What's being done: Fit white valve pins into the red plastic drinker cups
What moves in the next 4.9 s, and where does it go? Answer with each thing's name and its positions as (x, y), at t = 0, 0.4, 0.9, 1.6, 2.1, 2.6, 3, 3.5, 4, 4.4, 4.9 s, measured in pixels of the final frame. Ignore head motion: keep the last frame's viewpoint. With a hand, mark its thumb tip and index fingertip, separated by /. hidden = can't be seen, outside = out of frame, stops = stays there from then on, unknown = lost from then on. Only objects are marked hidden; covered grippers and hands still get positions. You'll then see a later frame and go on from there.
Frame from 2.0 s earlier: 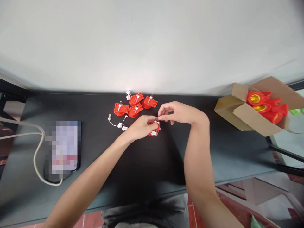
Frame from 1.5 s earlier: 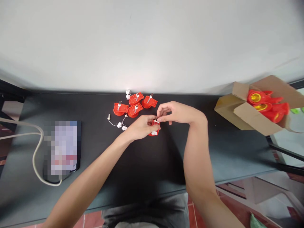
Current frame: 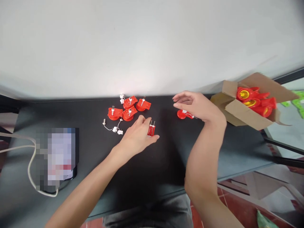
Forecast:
red plastic drinker cup: (151, 130) (152, 129) (152, 131) (151, 130) (151, 132) (151, 133) (149, 122) (149, 127) (144, 132) stops
white valve pin: (154, 125) (210, 184) (163, 190) (163, 190) (168, 170) (172, 153) (163, 118) (158, 124) (151, 134) stops
left hand: (157, 136)/(151, 121) (149, 135)/(150, 127) (149, 126)/(150, 119) (150, 134)/(152, 132) (153, 131)/(153, 135) (152, 130)/(153, 135) (151, 122)/(154, 123) (146, 129)/(151, 126) (145, 132)/(146, 133) stops
right hand: (173, 107)/(173, 103) (149, 130)/(147, 128) (158, 116)/(156, 114) (159, 183)/(157, 182) (163, 173)/(162, 175) (172, 153)/(170, 154) (161, 119)/(164, 120) (158, 124)/(160, 120) (152, 131)/(154, 128) stops

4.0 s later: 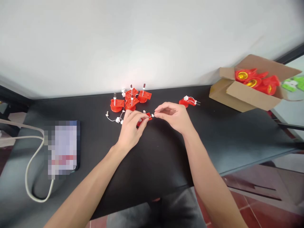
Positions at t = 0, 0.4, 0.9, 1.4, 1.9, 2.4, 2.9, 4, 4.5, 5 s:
white valve pin: (153, 115) (153, 115) (153, 116) (152, 115) (150, 116) (151, 116) (151, 117) (151, 119) stops
left hand: (147, 119)/(148, 120) (146, 119)/(147, 120) (147, 118)/(147, 120) (146, 118)/(147, 120) (146, 118)/(147, 116) (147, 119)/(147, 118) (148, 122)/(147, 109) (149, 124)/(149, 112) (148, 123)/(146, 112) (150, 121)/(147, 113)
right hand: (154, 115)/(156, 113) (153, 115)/(155, 113) (153, 115)/(155, 113) (153, 115)/(156, 113) (152, 116)/(155, 115) (152, 117)/(155, 115) (153, 117)/(156, 114) (151, 118)/(155, 115) (147, 121)/(153, 118) (150, 118)/(153, 119)

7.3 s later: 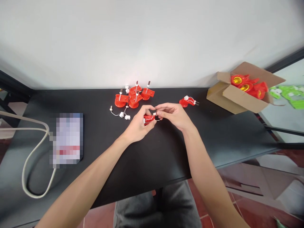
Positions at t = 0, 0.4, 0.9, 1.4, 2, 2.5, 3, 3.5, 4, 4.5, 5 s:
right hand: (156, 114)/(154, 110) (157, 115)/(158, 114) (157, 116)/(158, 115) (156, 117)/(157, 117) (155, 118)/(155, 118) stops

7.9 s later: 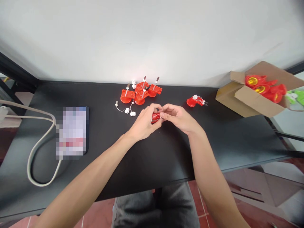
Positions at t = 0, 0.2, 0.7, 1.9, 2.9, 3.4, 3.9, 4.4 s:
red plastic drinker cup: (155, 117) (156, 117) (155, 116) (155, 115) (154, 115) (153, 114) (150, 113) (149, 111)
white valve pin: (161, 117) (161, 117) (161, 116) (161, 114) (160, 115) (160, 125) (160, 125) (158, 121)
left hand: (161, 120)/(162, 113) (161, 120)/(162, 112) (160, 118)/(161, 110) (160, 119)/(161, 111) (160, 115)/(161, 111) (157, 116)/(160, 110) (156, 111)/(157, 108) (155, 110)/(155, 107)
right hand: (159, 115)/(158, 115) (159, 116)/(160, 114) (162, 114)/(161, 115) (161, 113)/(160, 115) (160, 112)/(160, 115) (159, 113)/(159, 114) (160, 115)/(162, 117) (157, 126)/(157, 122)

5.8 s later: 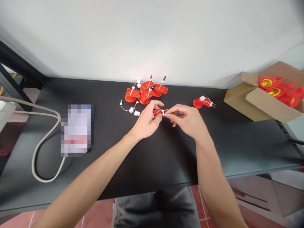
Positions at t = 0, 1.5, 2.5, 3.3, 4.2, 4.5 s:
left hand: (160, 115)/(163, 108) (167, 117)/(167, 111) (167, 117)/(167, 112) stops

